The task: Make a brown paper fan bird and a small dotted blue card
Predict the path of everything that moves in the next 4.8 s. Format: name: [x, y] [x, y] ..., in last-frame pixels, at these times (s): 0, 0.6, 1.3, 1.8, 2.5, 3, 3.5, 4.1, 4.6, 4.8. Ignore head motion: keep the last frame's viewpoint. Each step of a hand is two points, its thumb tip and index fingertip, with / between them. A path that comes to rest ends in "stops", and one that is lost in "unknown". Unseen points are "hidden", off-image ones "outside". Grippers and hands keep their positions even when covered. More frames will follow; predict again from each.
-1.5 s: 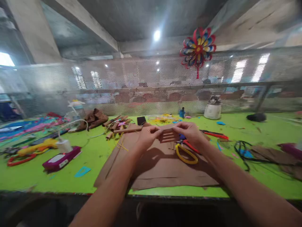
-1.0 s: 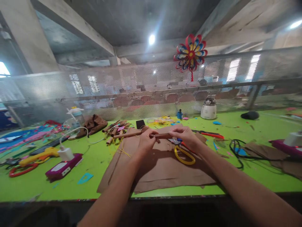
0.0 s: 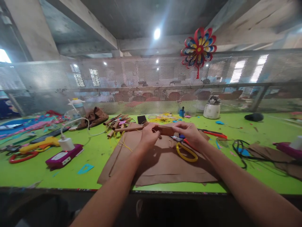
pleated brown paper piece: [165, 131] [167, 135] [167, 125] [169, 131] [167, 128] [165, 128] [161, 126] [144, 113] [152, 116] [152, 116]
yellow and red handled scissors: [184, 148] [184, 148] [184, 148] [184, 148] [184, 148] [184, 148] [183, 146] [162, 152] [159, 153] [159, 154]
left hand: [161, 132]/[162, 129] [172, 136]/[181, 140] [166, 129]/[162, 128] [174, 137]/[172, 132] [168, 125]/[171, 127] [161, 121]/[163, 126] [154, 121]/[156, 127] [135, 112]/[139, 117] [143, 114]/[146, 121] [143, 114]/[146, 121]
right hand: [173, 128]/[174, 130] [177, 130]/[174, 133] [179, 120]/[168, 125] [174, 124]/[175, 127] [171, 125]/[172, 121] [177, 135]/[177, 133] [185, 148]/[181, 141] [155, 149]/[157, 144] [153, 147]/[154, 140] [152, 148]/[154, 141]

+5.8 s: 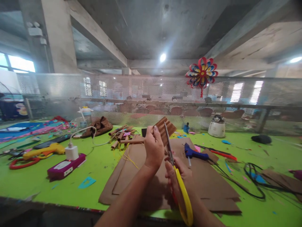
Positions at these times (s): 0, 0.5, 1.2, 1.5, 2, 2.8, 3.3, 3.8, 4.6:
pleated brown paper piece: [165, 129] [172, 135] [174, 136] [174, 136] [174, 137] [171, 139] [165, 135] [176, 144] [177, 145]
yellow and red handled scissors: [175, 170] [180, 169] [181, 168] [182, 168] [183, 167] [187, 165] [193, 158] [206, 169] [206, 169]
left hand: [156, 127]/[159, 135] [164, 132]/[167, 137] [167, 134]/[170, 138] [168, 135]/[170, 139] [169, 135]/[170, 142] [168, 134]/[168, 141] [169, 139]/[167, 137] [181, 146]/[179, 145] [180, 146]/[180, 144]
right hand: [166, 162]/[164, 161] [172, 158]/[168, 158] [173, 157]/[169, 154] [173, 158]/[169, 155] [174, 157]/[170, 161] [179, 153]/[176, 162] [192, 155]/[192, 152] [182, 140]/[181, 145] [186, 147]/[183, 139]

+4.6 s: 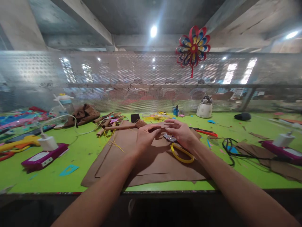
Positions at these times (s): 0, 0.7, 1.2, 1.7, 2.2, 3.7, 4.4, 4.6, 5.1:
left hand: [162, 130]/[162, 127] [162, 128]/[160, 123] [162, 129]/[162, 127] [163, 130]/[162, 132] stops
right hand: [167, 130]/[166, 122] [166, 128]/[168, 126] [168, 129]/[168, 124] [167, 128]/[169, 129] [165, 129]/[166, 125] [162, 133]/[164, 138] stops

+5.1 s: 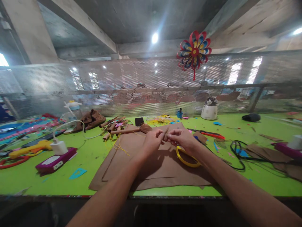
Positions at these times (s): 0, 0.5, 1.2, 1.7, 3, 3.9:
pleated brown paper piece: [166, 134] [167, 132] [167, 132] [171, 129] stops
right hand: [166, 136]/[168, 139] [166, 134]/[169, 138] [166, 134]/[168, 138] [168, 132]/[170, 135] [167, 133]/[167, 136] [169, 131]/[168, 134]

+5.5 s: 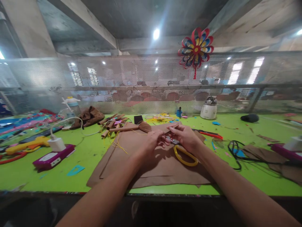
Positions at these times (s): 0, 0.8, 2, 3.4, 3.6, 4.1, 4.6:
left hand: [166, 134]/[169, 138] [167, 131]/[168, 137] [171, 138]/[171, 140] [173, 144]/[169, 143] [173, 144]/[171, 144] [172, 142]/[168, 146] [170, 139]/[168, 143]
right hand: [171, 129]/[170, 129] [185, 115]/[169, 130] [167, 131]/[170, 135] [169, 129]/[172, 135] [170, 129]/[173, 135] [171, 129]/[173, 133] [171, 128]/[173, 132]

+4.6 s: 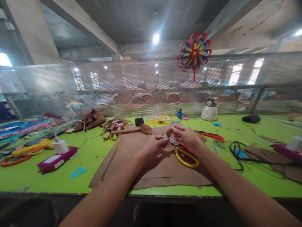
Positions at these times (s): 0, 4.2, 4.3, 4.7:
pleated brown paper piece: [170, 132] [163, 131] [165, 132] [167, 129]
brown paper roll with fan and yellow string: [132, 131] hidden [152, 138] [159, 143]
right hand: [172, 129]/[174, 133] [164, 133]/[169, 135] [166, 132]/[172, 135] [168, 131]/[173, 133]

